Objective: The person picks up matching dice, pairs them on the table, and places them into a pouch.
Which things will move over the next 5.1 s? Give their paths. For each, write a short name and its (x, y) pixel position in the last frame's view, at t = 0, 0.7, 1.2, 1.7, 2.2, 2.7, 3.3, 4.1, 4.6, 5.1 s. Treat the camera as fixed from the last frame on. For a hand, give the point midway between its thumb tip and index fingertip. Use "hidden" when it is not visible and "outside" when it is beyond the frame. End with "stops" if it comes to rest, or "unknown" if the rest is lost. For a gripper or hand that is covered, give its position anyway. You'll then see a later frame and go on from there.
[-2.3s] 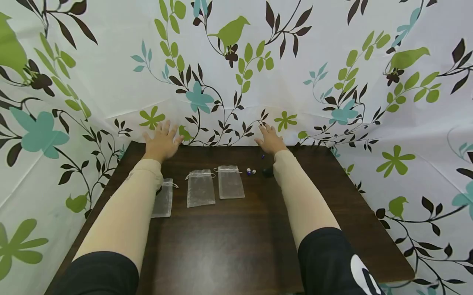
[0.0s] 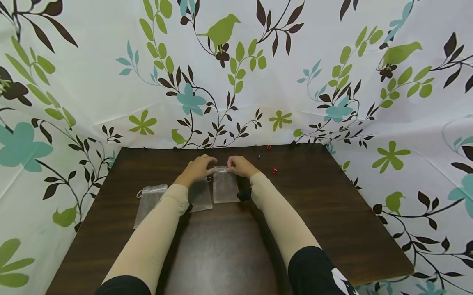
sheer white drawstring pouch: (225, 185) (222, 172) (216, 160) (217, 169) (218, 172) stops
left hand: (214, 166) (210, 161) (205, 159) (210, 176) stops
right hand: (226, 170) (220, 157) (221, 160) (221, 174) (223, 179) (223, 178) (224, 178) (223, 172) (226, 173) (234, 170)

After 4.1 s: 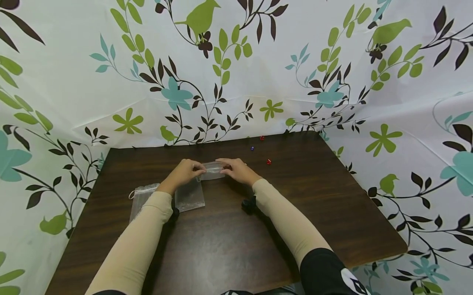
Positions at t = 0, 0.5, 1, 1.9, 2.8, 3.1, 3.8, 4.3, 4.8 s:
right hand: (215, 167) (219, 167) (226, 165) (243, 153) (255, 147) (260, 145) (266, 143) (266, 141) (265, 140)

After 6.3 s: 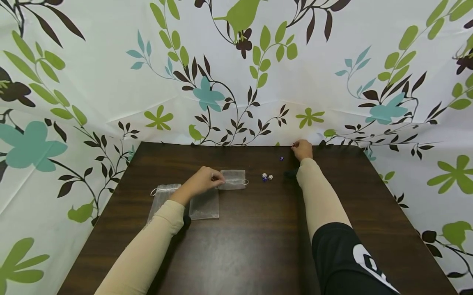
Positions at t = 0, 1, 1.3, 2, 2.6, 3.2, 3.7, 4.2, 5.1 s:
red die: (294, 146) (293, 147) (293, 150) (291, 155) (290, 158) (287, 169) (285, 182) (284, 189) (284, 190)
right hand: (293, 146) (293, 148) (294, 150) (292, 155) (290, 158) (286, 168) (285, 182) (283, 190) (285, 187)

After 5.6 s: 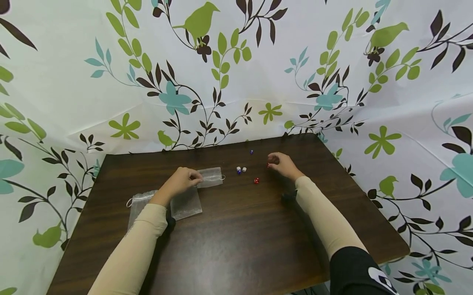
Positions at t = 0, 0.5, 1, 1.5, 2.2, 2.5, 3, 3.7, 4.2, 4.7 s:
red die: (269, 165) (269, 164) (268, 165) (266, 166) (262, 171) (261, 175) (260, 179) stops
right hand: (268, 162) (266, 164) (266, 165) (264, 167) (259, 172) (258, 178) (257, 181) stops

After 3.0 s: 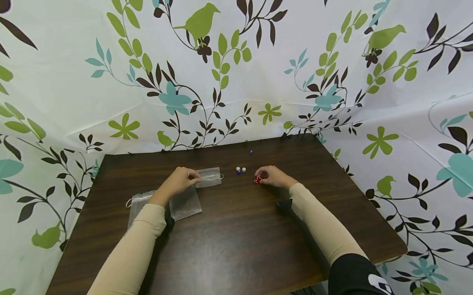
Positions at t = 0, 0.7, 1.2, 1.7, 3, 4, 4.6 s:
red die: (256, 181) (256, 181) (256, 181) (255, 181) (252, 172) (239, 163) (230, 163)
right hand: (257, 181) (256, 182) (256, 182) (253, 182) (249, 173) (237, 165) (227, 163)

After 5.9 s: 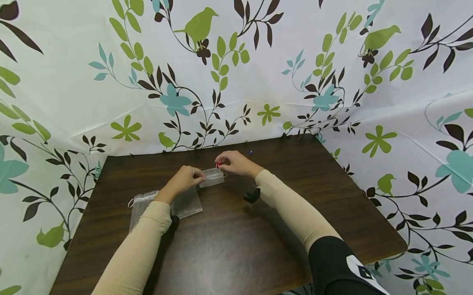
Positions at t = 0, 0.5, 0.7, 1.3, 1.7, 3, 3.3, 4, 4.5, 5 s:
red die: (218, 164) (215, 173) (217, 184) stops
right hand: (214, 165) (211, 167) (212, 167) (214, 165) (222, 165) (249, 172) (252, 175) (256, 181) (257, 182) (255, 177)

